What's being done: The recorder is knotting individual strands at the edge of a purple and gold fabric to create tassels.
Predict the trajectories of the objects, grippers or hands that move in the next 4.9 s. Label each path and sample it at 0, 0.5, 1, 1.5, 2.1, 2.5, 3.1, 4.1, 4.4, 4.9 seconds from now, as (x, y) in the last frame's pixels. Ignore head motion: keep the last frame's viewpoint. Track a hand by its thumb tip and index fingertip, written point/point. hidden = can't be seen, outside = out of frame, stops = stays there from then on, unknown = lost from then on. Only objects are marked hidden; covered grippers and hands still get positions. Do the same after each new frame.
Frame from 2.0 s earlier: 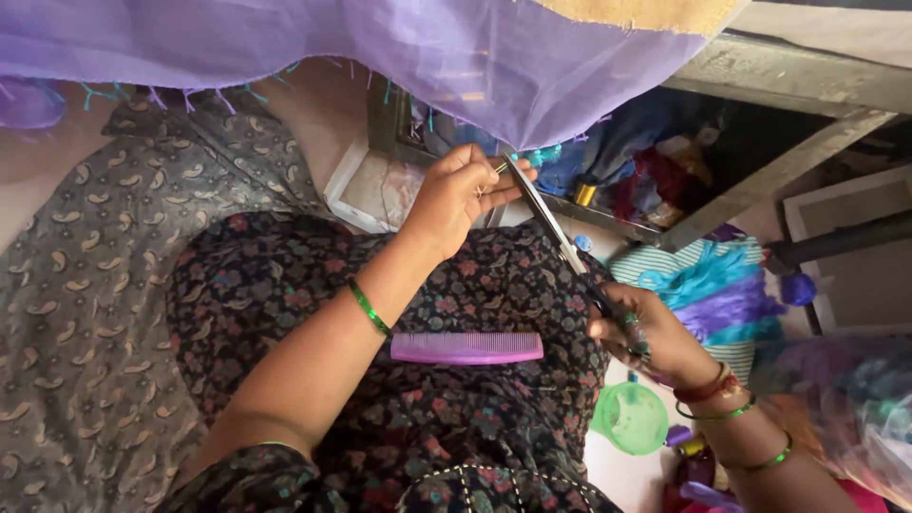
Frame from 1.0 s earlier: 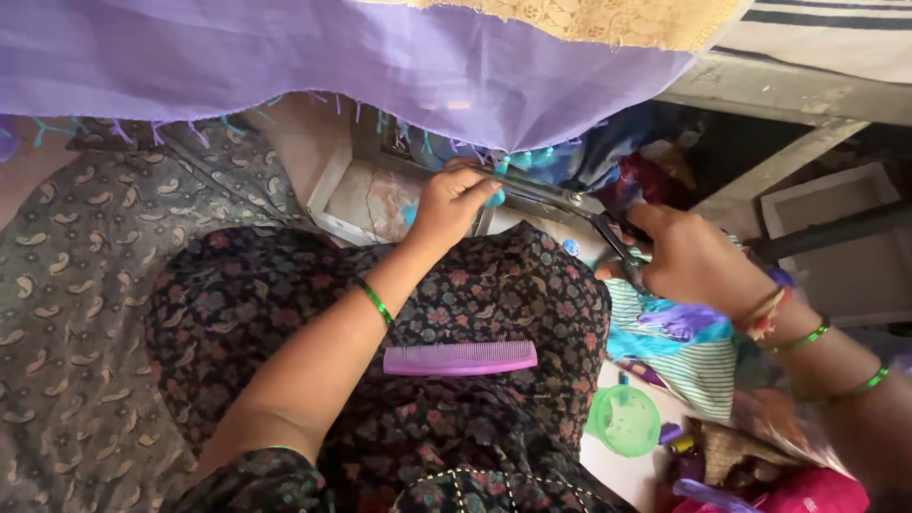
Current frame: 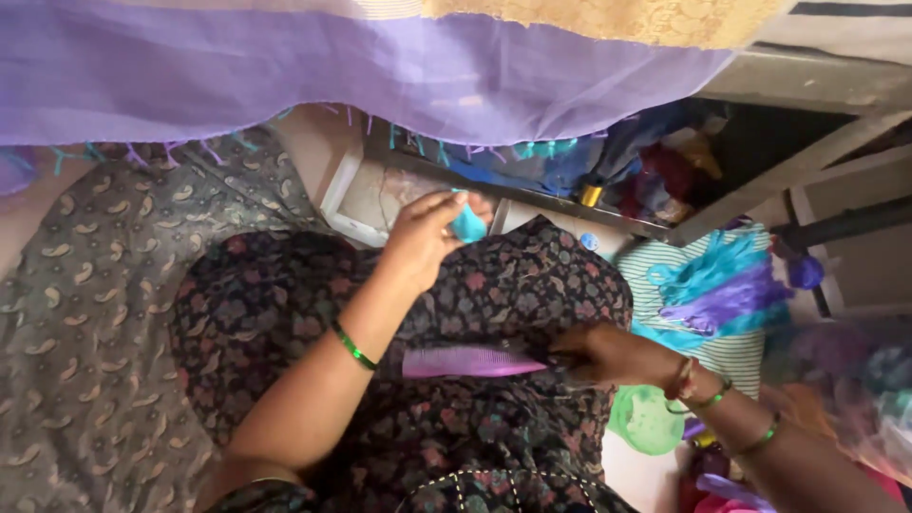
turquoise thread bundle: (467, 222) (452, 216) (499, 242) (557, 275) (530, 263) (510, 253) hidden hidden (492, 253) (486, 248)
left hand: (460, 196)/(473, 200) (425, 199)/(427, 194) (492, 262)/(490, 255) (512, 187)/(502, 155) (463, 187)/(466, 186) (481, 214)/(480, 201) (485, 225)/(484, 210) (486, 231)/(479, 228) (490, 217)/(494, 204) (511, 217)/(523, 207)
right hand: (569, 364)/(556, 347) (502, 243)/(493, 242) (503, 241)/(515, 234) (582, 241)/(587, 232) (537, 237)/(533, 224) (521, 222)/(509, 202) (534, 211)/(511, 198) (508, 231)/(498, 217) (539, 213)/(540, 208) (539, 204)/(542, 195)

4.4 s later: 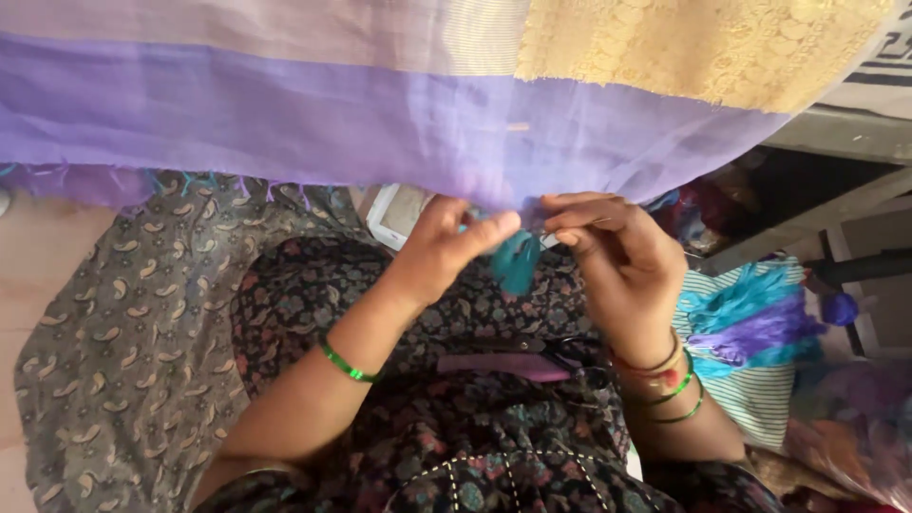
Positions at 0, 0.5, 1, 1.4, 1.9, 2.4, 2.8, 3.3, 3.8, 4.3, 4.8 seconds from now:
purple and gold fabric: (492, 86) (481, 82) (486, 70) (405, 70) (358, 45) (359, 37) (357, 46) (371, 46) (374, 47) (376, 41) (362, 47)
turquoise thread bundle: (516, 261) (510, 256) (519, 230) (539, 230) (551, 191) (555, 184) (537, 216) (496, 205) (499, 210) (506, 210) (499, 220)
left hand: (516, 226)/(520, 214) (537, 226)/(548, 217) (541, 198)/(551, 211) (546, 203)/(555, 212) (545, 185)/(558, 203) (536, 191)/(547, 196) (524, 224)/(528, 217) (498, 205)/(512, 208) (496, 215)/(502, 201) (505, 223)/(509, 219) (507, 210)/(513, 211)
right hand: (564, 223)/(565, 219) (564, 215)/(567, 206) (595, 192)/(603, 205) (604, 172)/(624, 170) (611, 156)/(632, 166) (613, 166)/(637, 167) (592, 208)/(599, 206) (503, 268)/(511, 240) (524, 210)/(505, 217) (523, 209)/(514, 220) (506, 228)/(506, 215)

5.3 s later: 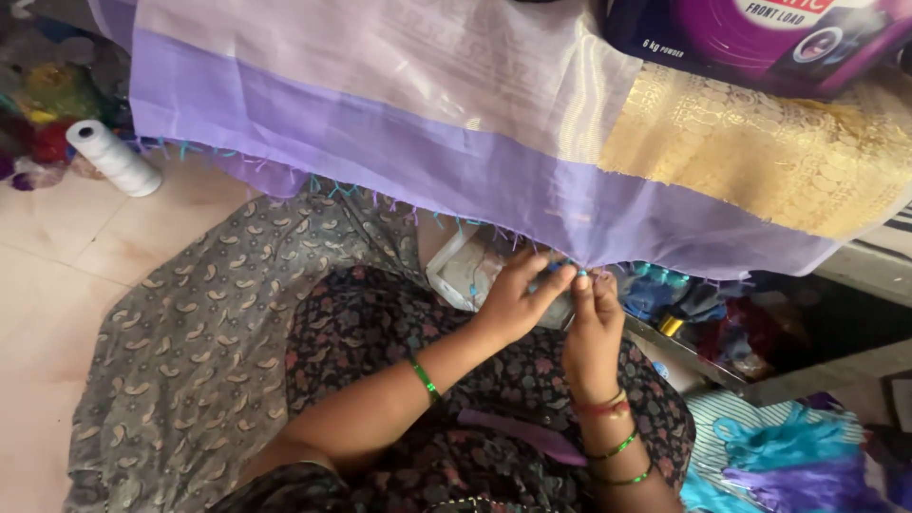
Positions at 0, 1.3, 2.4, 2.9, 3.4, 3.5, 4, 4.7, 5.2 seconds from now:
purple and gold fabric: (506, 121) (497, 117) (484, 119) (504, 123) (492, 122) (487, 120) (489, 116) (487, 114) (494, 107)
left hand: (572, 277)/(570, 268) (560, 280)/(558, 265) (567, 269)/(576, 272) (576, 275)/(577, 271) (581, 283)/(589, 285) (579, 281)/(586, 279) (573, 277)/(575, 273) (577, 274)/(578, 274) (566, 260)/(574, 265)
right hand: (582, 278)/(568, 279) (580, 268)/(564, 271) (570, 285)/(565, 288) (589, 281)/(567, 274) (577, 295)/(584, 274) (575, 295)/(576, 285) (892, 206)/(855, 203) (725, 254)/(710, 264) (609, 333)/(601, 337)

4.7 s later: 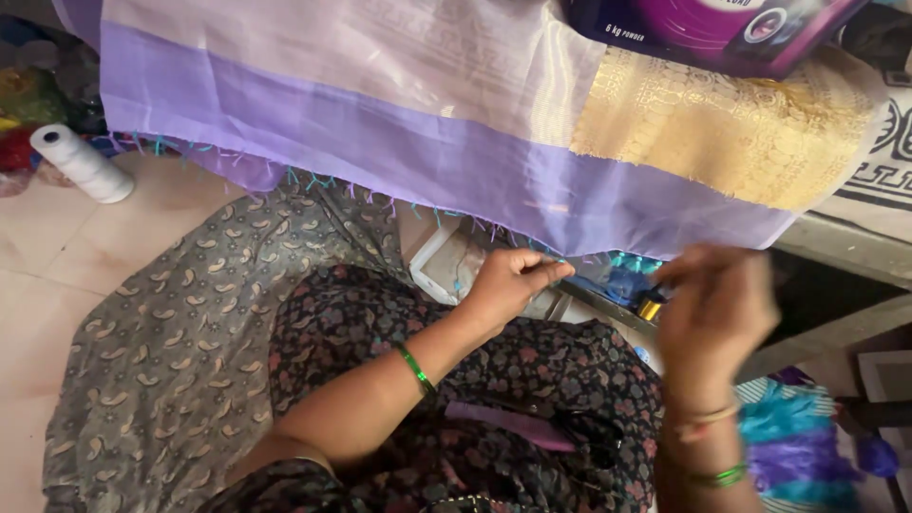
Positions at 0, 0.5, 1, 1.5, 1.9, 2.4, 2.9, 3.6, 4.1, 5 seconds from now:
purple and gold fabric: (477, 108) (484, 102) (482, 103) (487, 104) (487, 109) (485, 113) (497, 115) (517, 113) (504, 110) (508, 111)
turquoise thread bundle: hidden (562, 274) (552, 266) (557, 271) (560, 276) hidden hidden hidden (560, 254) (558, 256)
left hand: (566, 270)/(568, 270) (555, 256)/(564, 261) (546, 249)/(555, 254) (565, 263)/(576, 269) (560, 257)/(572, 264) (562, 260)/(567, 266) (574, 285)/(569, 285) (555, 253)/(555, 243) (558, 255)/(563, 252) (552, 256)/(554, 248)
right hand: (712, 249)/(697, 259) (598, 329)/(589, 332) (868, 359)/(863, 365) (568, 310)/(568, 274) (559, 320)/(568, 279) (541, 317)/(560, 291) (612, 262)/(609, 257) (571, 212)/(571, 217) (573, 267)/(575, 249) (567, 225)/(560, 225)

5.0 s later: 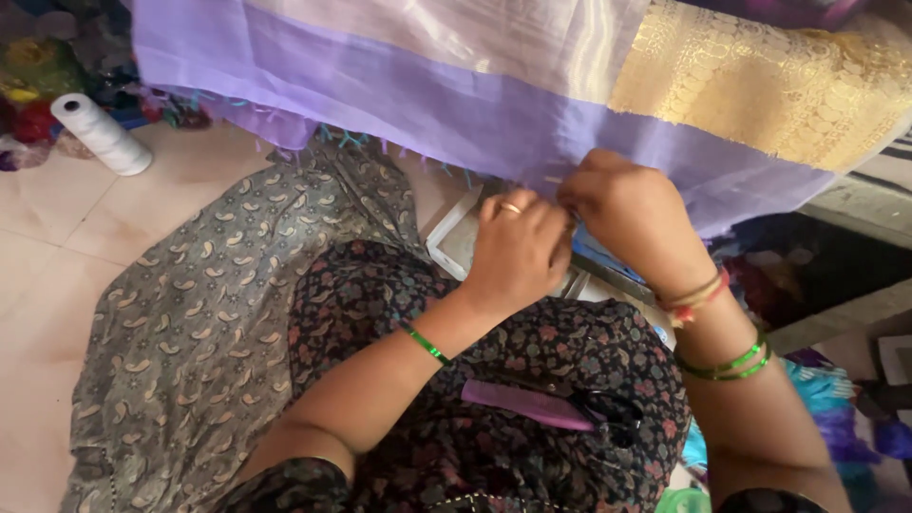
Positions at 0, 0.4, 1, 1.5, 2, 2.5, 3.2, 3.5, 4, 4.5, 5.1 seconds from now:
purple and gold fabric: (516, 83) (511, 85) (528, 82) (509, 78) (519, 83) (512, 76) (509, 78) (504, 76) (497, 79) (515, 80) (511, 90)
left hand: (562, 233)/(564, 223) (557, 241)/(562, 236) (560, 239)/(561, 227) (577, 244)/(575, 238) (571, 218)/(564, 220) (571, 241)/(560, 234) (581, 252)/(575, 245) (570, 249)/(573, 241) (558, 241)/(555, 240) (572, 259)/(571, 253) (578, 266)/(585, 247)
right hand: (577, 201)/(569, 200) (597, 247)/(596, 232) (578, 212)/(568, 201) (593, 237)/(591, 238) (596, 239)/(594, 238) (586, 238)/(584, 239) (592, 233)/(605, 239) (595, 248)/(593, 240) (575, 248)/(564, 226) (601, 246)/(602, 238) (590, 257)/(588, 254)

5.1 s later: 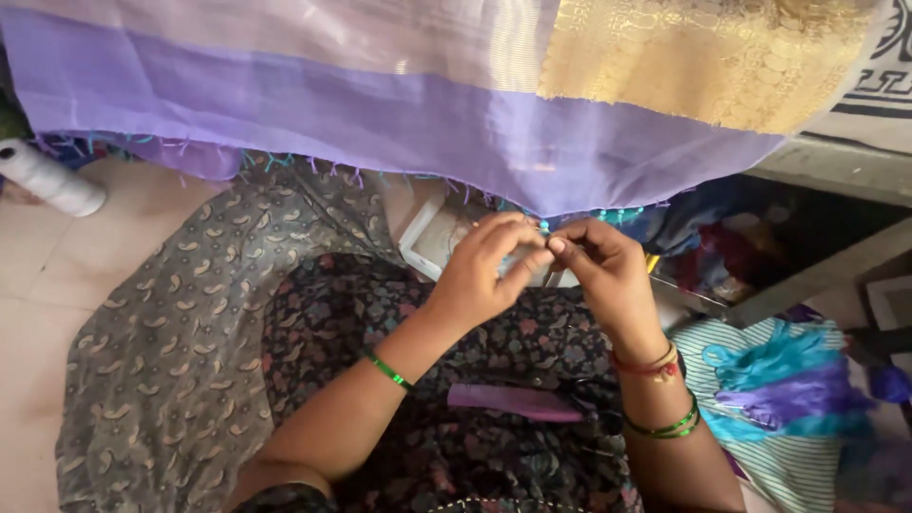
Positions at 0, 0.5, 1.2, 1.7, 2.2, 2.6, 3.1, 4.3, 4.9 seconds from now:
purple and gold fabric: (449, 78) (455, 70) (439, 65) (448, 56) (446, 55) (450, 59) (444, 61) (448, 73) (435, 68)
left hand: (541, 256)/(545, 236) (527, 219)/(521, 214) (549, 239)/(544, 229) (544, 230)/(545, 229) (541, 239)/(534, 232) (555, 241)/(550, 237) (550, 240)/(548, 239) (539, 258)/(539, 256) (541, 251)/(537, 249)
right hand: (555, 243)/(553, 240) (559, 232)/(554, 220) (560, 255)/(560, 243) (565, 231)/(567, 209) (562, 233)/(556, 220) (580, 242)/(579, 233) (562, 252)/(566, 232) (552, 298)/(543, 287) (604, 448)/(592, 423)

